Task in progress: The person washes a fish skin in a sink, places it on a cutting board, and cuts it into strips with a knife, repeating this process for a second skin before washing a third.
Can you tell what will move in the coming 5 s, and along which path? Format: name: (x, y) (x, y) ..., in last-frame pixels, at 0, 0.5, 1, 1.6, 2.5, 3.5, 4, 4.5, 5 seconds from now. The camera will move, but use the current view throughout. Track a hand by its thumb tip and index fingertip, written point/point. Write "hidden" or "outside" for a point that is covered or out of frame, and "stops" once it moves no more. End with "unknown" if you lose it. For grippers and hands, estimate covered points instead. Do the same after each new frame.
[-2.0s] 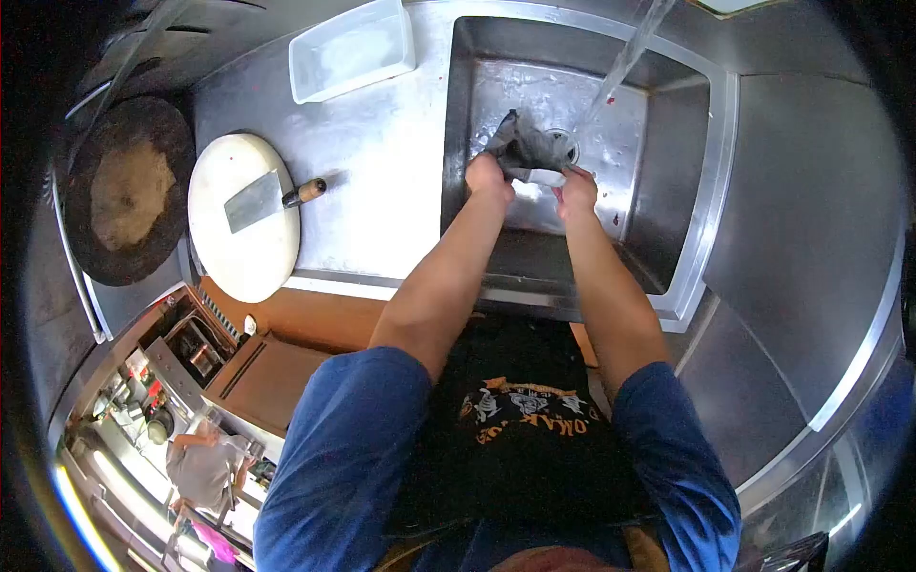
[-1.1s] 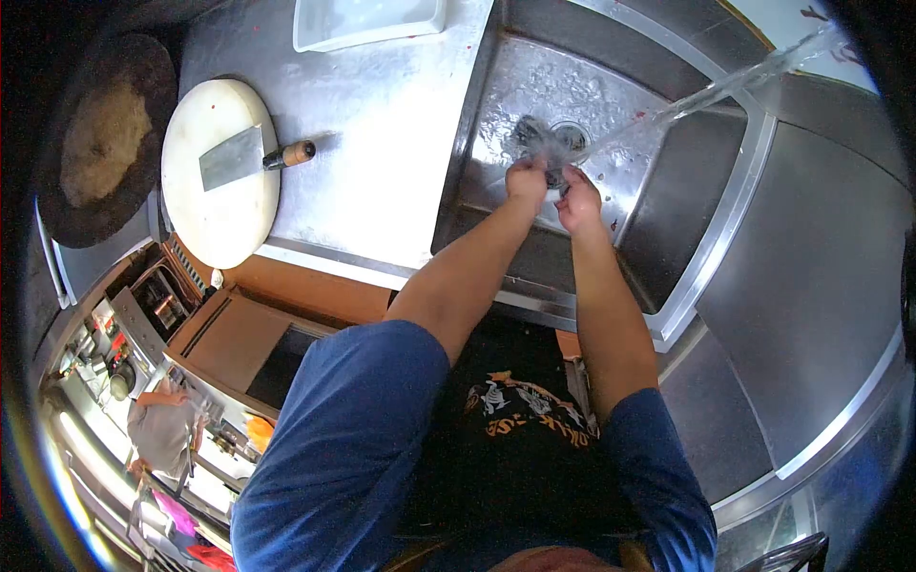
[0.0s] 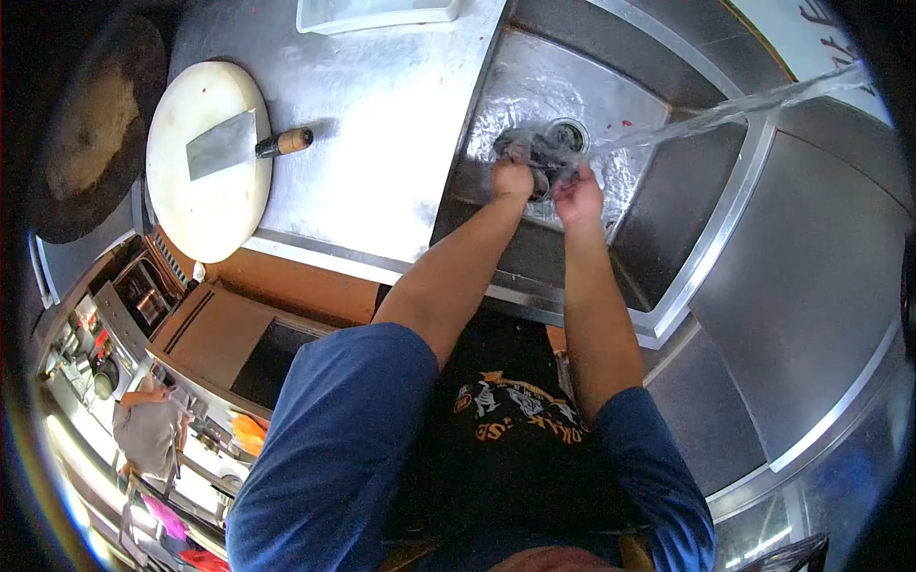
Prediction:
large grey fish skin: (535, 157) (546, 158) (530, 143) (557, 155) (552, 150) (383, 164) (344, 178) (333, 182) (395, 174)
left hand: (522, 146)/(513, 159) (495, 138)/(501, 143) (517, 141)/(528, 146) (539, 159)/(535, 145) (599, 148)/(585, 153) (341, 175)/(318, 156) (342, 185)/(329, 156) (328, 191)/(335, 177) (345, 196)/(344, 196)
right hand: (580, 162)/(572, 159) (594, 156)/(592, 150) (550, 160)/(553, 160) (587, 159)/(576, 161) (684, 120)/(688, 106) unknown

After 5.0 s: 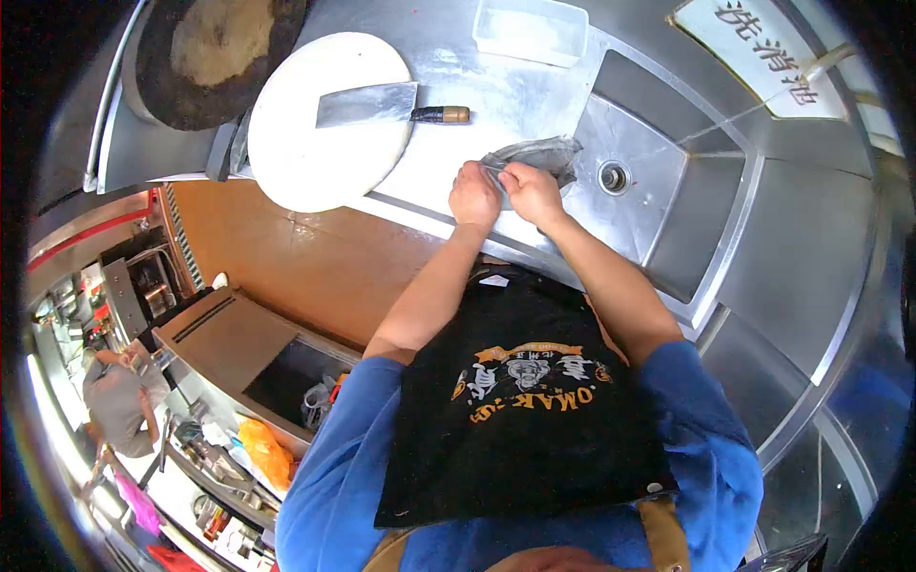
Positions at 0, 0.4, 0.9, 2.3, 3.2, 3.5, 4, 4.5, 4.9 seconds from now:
large grey fish skin: (532, 157) (531, 164) (509, 160) (477, 167) (491, 163) (490, 166) (491, 169) (521, 178) (482, 175)
grey fish skin strip: hidden (565, 183) (693, 202) (546, 31) stops
grey fish skin strip: hidden hidden hidden hidden hidden hidden (531, 192) (657, 204) (712, 181)
left hand: (483, 169)/(478, 171) (458, 167)/(454, 173) (430, 161)/(428, 164) (435, 182)/(436, 179) (452, 181)/(451, 181) (447, 188)/(447, 190) (427, 183)/(427, 183) (444, 188)/(446, 185) (419, 180)/(415, 177)
right hand: (501, 174)/(505, 177) (589, 167)/(584, 167) (696, 216)/(704, 214) (448, 175)/(447, 165) (464, 188)/(468, 191) (456, 194)/(462, 197) (555, 177)/(554, 180) (691, 213)/(692, 214) (725, 174)/(727, 174)

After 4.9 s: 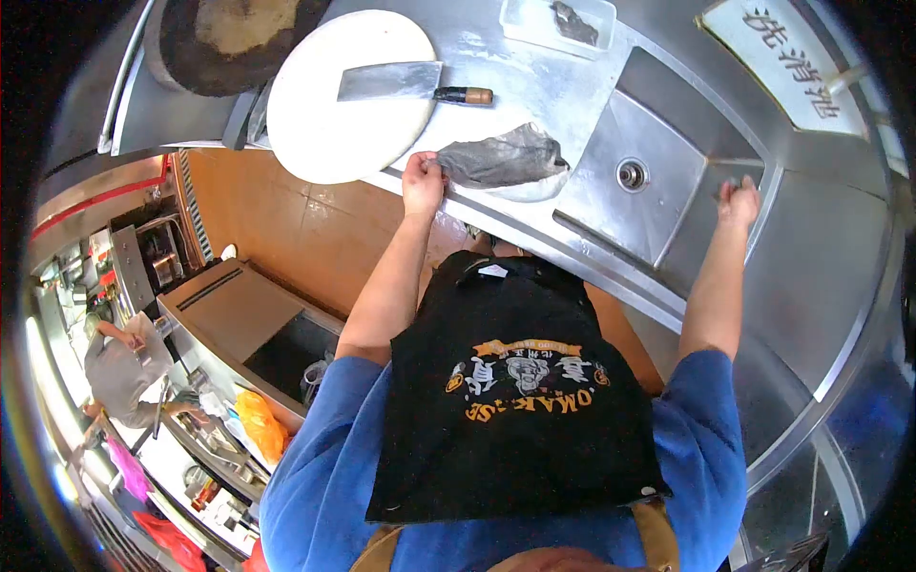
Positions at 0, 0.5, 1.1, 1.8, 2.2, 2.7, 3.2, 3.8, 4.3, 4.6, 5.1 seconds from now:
large grey fish skin: (501, 159) (490, 160) (459, 169) (508, 160) (497, 158) (491, 165) (485, 165) (468, 175) (485, 174) (515, 166) (505, 162)
grey fish skin strip: (730, 187) (560, 8) (566, 17) (566, 17) (566, 17) (566, 17) (566, 17) hidden hidden hidden hidden
grey fish skin strip: hidden hidden hidden hidden (608, 191) (734, 227) (641, 13) (568, 18) stops
left hand: (437, 159)/(434, 155) (436, 173)/(428, 154) (442, 173)/(447, 154) (455, 147)/(461, 151) (418, 146)/(426, 147) (421, 154)/(422, 151) (435, 169)/(425, 148) (438, 166)/(432, 150) (440, 164)/(448, 155) (458, 150)/(462, 150) (428, 151)/(434, 147)
right hand: (744, 180)/(745, 180) (562, 84)/(565, 76) (462, 161)/(466, 154) (456, 171)/(467, 171) (649, 186)/(646, 182) (760, 221)/(754, 212) (674, 47)/(671, 47) (449, 153)/(456, 151) (440, 163)/(449, 158) (461, 165)/(467, 163) (667, 200)/(662, 198)

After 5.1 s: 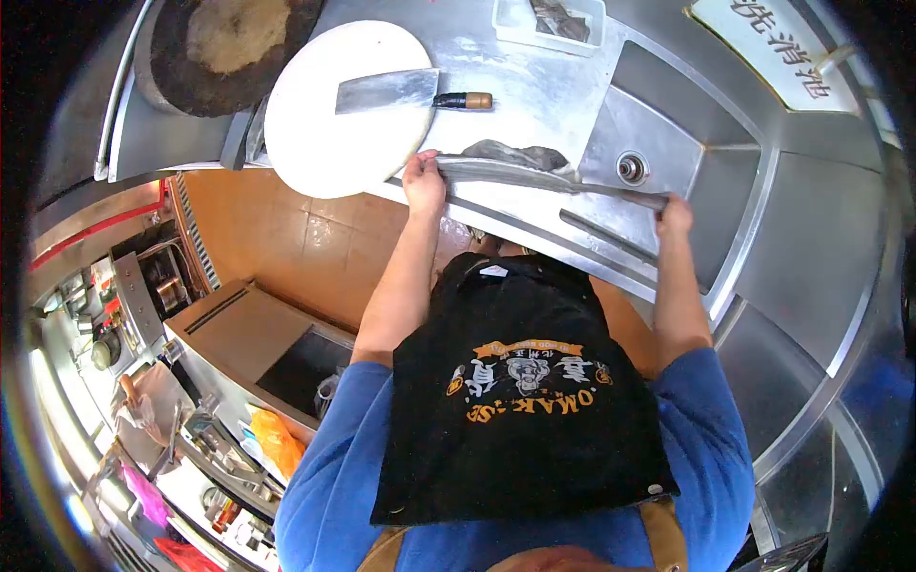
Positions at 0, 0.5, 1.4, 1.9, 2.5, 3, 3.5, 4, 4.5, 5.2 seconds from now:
large grey fish skin: (508, 164) (494, 168) (477, 177) (492, 175) (494, 164) (523, 171) (500, 172) (501, 172) (475, 173) (492, 185)
grey fish skin strip: (630, 196) (732, 205) (531, 11) (531, 11) hidden hidden hidden hidden hidden hidden
grey fish skin strip: hidden hidden hidden hidden (540, 185) (660, 200) (745, 195) (555, 9) stops
left hand: (431, 158)/(437, 154) (429, 165)/(429, 156) (437, 171)/(437, 159) (449, 170)/(452, 162) (427, 162)/(425, 164) (445, 168)/(448, 168) (438, 170)/(435, 154) (444, 160)/(442, 155) (432, 174)/(437, 146) (460, 174)/(462, 169)
right hand: (669, 191)/(665, 189) (754, 192)/(756, 194) (461, 159)/(467, 153) (463, 173)/(473, 166) (562, 168)/(562, 168) (715, 203)/(710, 202) (772, 178)/(774, 178) (538, 100)/(538, 98) (472, 148)/(478, 146) (467, 168)/(476, 164)

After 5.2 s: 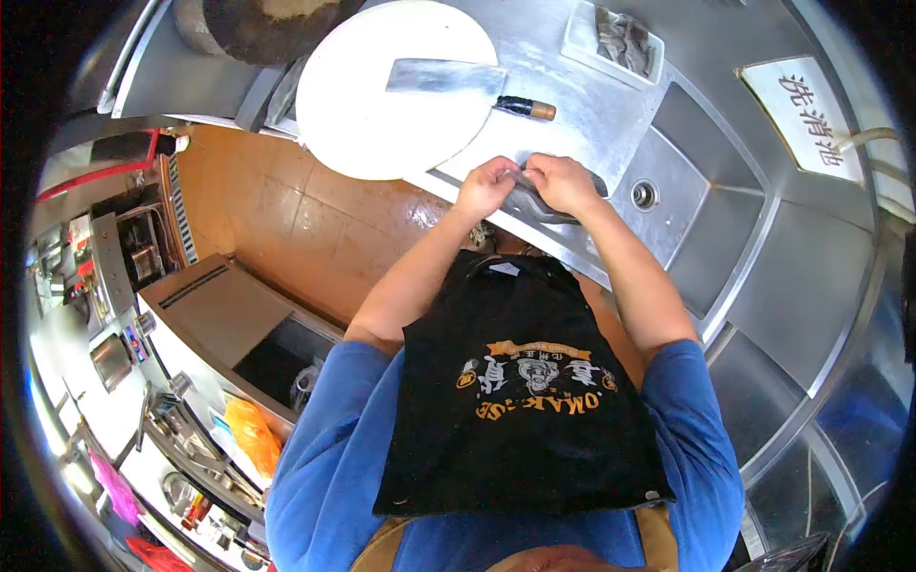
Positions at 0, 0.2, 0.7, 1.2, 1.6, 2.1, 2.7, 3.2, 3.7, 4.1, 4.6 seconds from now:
large grey fish skin: (545, 196) (560, 193) (542, 182) (531, 186) (539, 187) (533, 195) (550, 197) (558, 199) (556, 199) (555, 201) (572, 196)
grey fish skin strip: hidden hidden (649, 218) (749, 246) (664, 79) (623, 42) (623, 42) hidden hidden hidden hidden
grey fish skin strip: hidden hidden hidden hidden hidden hidden hidden hidden hidden (641, 221) (680, 232)
left hand: (514, 179)/(515, 174) (510, 167)/(506, 168) (472, 157)/(469, 162) (481, 169)/(479, 156) (488, 176)/(498, 152) (491, 180)/(499, 167) (518, 181)/(520, 170) (528, 181)/(527, 176) (523, 164)/(515, 163) (497, 166)/(490, 169) (496, 165)/(489, 169)
right hand: (527, 176)/(533, 173) (531, 174)/(538, 175) (683, 215)/(679, 214) (770, 232)/(770, 233) (663, 106)/(673, 99) (532, 172)/(536, 163) (536, 170)/(542, 166) (557, 168)/(560, 169) (592, 192)/(594, 192) (699, 227)/(695, 222) (737, 247)/(733, 246)

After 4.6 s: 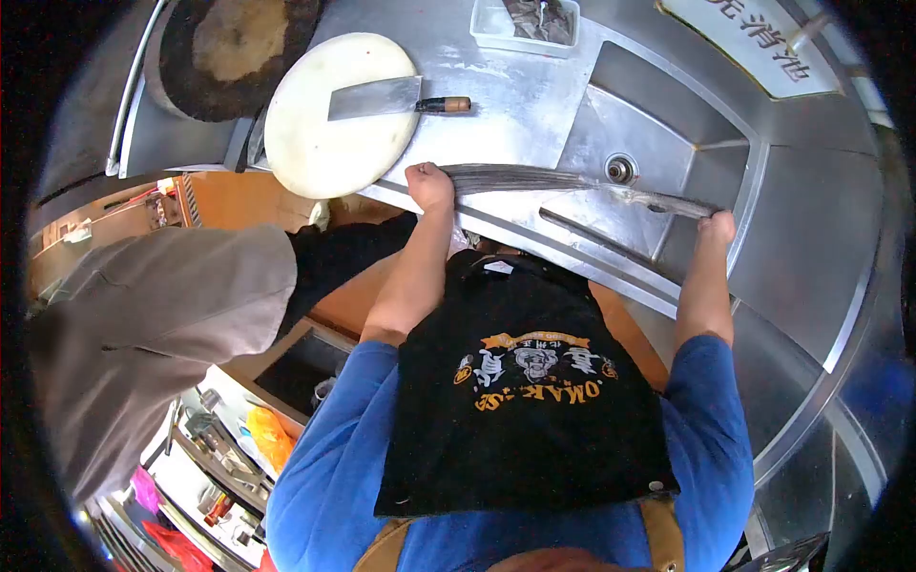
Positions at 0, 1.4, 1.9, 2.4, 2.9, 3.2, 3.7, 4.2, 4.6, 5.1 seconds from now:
large grey fish skin: (508, 179) (466, 177) (469, 170) (490, 168) (659, 146) (656, 164) (661, 163) (666, 162) (670, 161) (607, 120)
grey fish skin strip: (666, 203) (569, 123) (528, 18) stops
left hand: (427, 164)/(425, 169) (560, 100)/(562, 94) (421, 162)/(405, 160) (447, 162)/(437, 168) (658, 136)/(653, 129) (665, 138)/(661, 140) (654, 147)/(652, 156) (657, 145)/(653, 144) (664, 166)/(664, 160) (615, 92)/(615, 81)
right hand: (724, 206)/(720, 206) (632, 142)/(630, 137) unknown

